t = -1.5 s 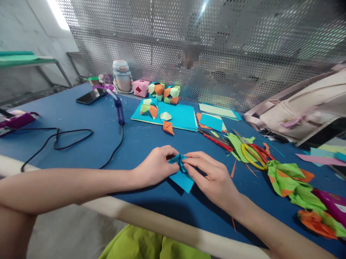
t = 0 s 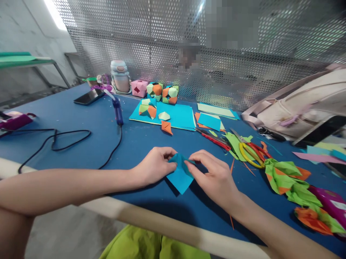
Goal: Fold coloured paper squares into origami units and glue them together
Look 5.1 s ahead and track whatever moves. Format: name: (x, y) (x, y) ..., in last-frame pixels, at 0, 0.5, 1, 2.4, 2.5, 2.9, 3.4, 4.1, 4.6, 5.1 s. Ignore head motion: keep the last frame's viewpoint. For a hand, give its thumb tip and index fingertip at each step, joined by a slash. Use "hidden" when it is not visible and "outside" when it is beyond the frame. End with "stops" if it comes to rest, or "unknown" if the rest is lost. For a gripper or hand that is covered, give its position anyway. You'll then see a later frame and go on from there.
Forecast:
folded blue origami paper: (181, 173) (178, 173) (180, 173) (182, 172) (182, 170) (181, 174) (180, 172) (182, 173) (181, 181) (181, 187)
left hand: (176, 166)/(181, 164) (175, 164)/(180, 163) (175, 164)/(182, 162) (175, 165)/(180, 164) (175, 165)/(180, 164) (175, 166)/(182, 164) (176, 164)/(181, 163) (176, 165)/(182, 164) (176, 169)/(181, 165) (175, 173)/(183, 164)
right hand: (190, 162)/(189, 166) (190, 167)/(178, 161) (186, 163)/(182, 163) (190, 160)/(191, 166) (189, 160)/(191, 166) (193, 164)/(187, 168) (189, 163)/(183, 162) (186, 162)/(187, 171) (183, 166)/(181, 170) (182, 166)/(181, 172)

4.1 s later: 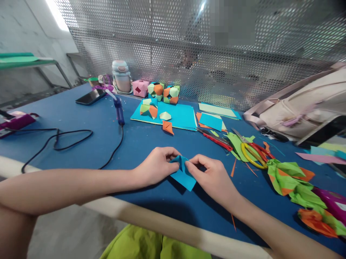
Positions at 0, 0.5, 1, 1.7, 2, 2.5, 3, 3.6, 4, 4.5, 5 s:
folded blue origami paper: (183, 173) (183, 181) (183, 187) (185, 190) (181, 175) (184, 174) (185, 176) (189, 180) (189, 173) (184, 160) (182, 152)
left hand: (177, 165)/(183, 164) (177, 169)/(182, 165) (177, 173)/(184, 164) (183, 177)/(183, 174) (178, 161)/(177, 163) (179, 163)/(182, 164) (181, 164)/(181, 167) (181, 170)/(178, 172) (181, 165)/(178, 167) (180, 155)/(173, 156) (179, 156)/(178, 148)
right hand: (187, 162)/(188, 171) (184, 166)/(182, 170) (184, 166)/(182, 172) (183, 170)/(182, 175) (182, 167)/(185, 168) (187, 164)/(185, 171) (187, 165)/(183, 171) (191, 169)/(186, 176) (190, 164)/(185, 158) (203, 153)/(201, 160) (189, 155)/(186, 151)

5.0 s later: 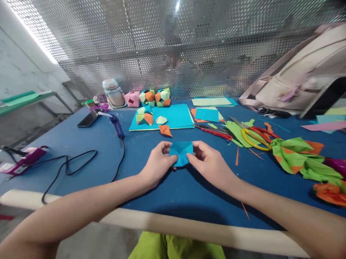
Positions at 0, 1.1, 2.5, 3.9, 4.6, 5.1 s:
folded blue origami paper: (181, 153) (181, 163) (189, 168) (185, 160) stops
left hand: (180, 157)/(177, 150) (186, 163)/(185, 160) (185, 159)/(192, 161) (182, 152)/(191, 154) (183, 153)/(190, 158) (183, 149)/(185, 162)
right hand: (189, 155)/(185, 151) (189, 159)/(184, 161) (189, 158)/(188, 160) (190, 153)/(186, 158) (189, 152)/(182, 154) (189, 150)/(180, 153)

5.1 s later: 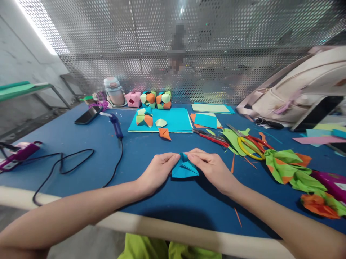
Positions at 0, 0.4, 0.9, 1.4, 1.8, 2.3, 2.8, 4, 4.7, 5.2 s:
folded blue origami paper: (184, 167) (184, 169) (184, 171) (186, 173) (183, 172) (185, 171) (184, 174) stops
left hand: (182, 155)/(183, 167) (183, 156)/(182, 169) (183, 159)/(185, 171) (184, 161)/(184, 172) (182, 159)/(184, 168) (183, 160)/(185, 168) (181, 162)/(186, 164) (183, 162)/(186, 164) (180, 159)/(182, 167) (183, 163)/(183, 164)
right hand: (189, 156)/(179, 158) (187, 160)/(180, 158) (186, 159)/(182, 160) (187, 160)/(183, 163) (187, 163)/(180, 162) (188, 163)/(181, 158) (188, 165)/(179, 154) (188, 160)/(183, 157) (189, 163)/(182, 156) (188, 165)/(181, 155)

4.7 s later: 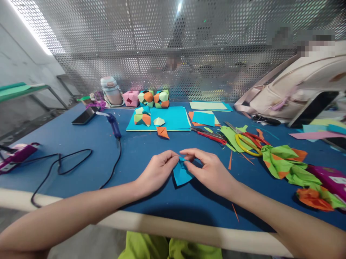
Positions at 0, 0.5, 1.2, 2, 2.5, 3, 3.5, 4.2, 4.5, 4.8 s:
left hand: (178, 157)/(180, 165) (181, 161)/(181, 162) (176, 155)/(179, 160) (178, 155)/(176, 164) (180, 157)/(179, 166) (177, 153)/(177, 163) (179, 153)/(175, 162) (181, 155)/(177, 164) (178, 152)/(177, 161) (178, 152)/(179, 155)
right hand: (186, 161)/(179, 154) (186, 163)/(179, 153) (186, 160)/(181, 154) (184, 160)/(182, 161) (185, 161)/(180, 160) (184, 161)/(180, 157) (184, 164)/(180, 164) stops

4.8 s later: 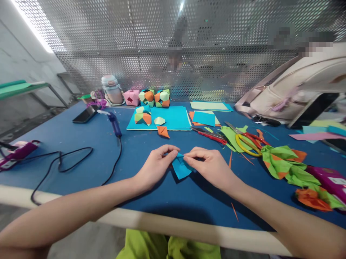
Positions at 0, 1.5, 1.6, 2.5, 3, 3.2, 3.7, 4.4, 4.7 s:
left hand: (178, 151)/(179, 154) (176, 155)/(175, 161) (176, 155)/(174, 161) (177, 152)/(180, 156) (177, 150)/(177, 159) (177, 151)/(179, 157) (176, 158)/(177, 158) (180, 160)/(183, 160) (176, 154)/(182, 158)
right hand: (185, 158)/(182, 163) (184, 158)/(176, 159) (183, 159)/(176, 160) (184, 156)/(179, 152) (186, 155)/(182, 160) (186, 155)/(182, 160) (184, 156)/(179, 156) (184, 157)/(180, 160) (183, 157)/(185, 164)

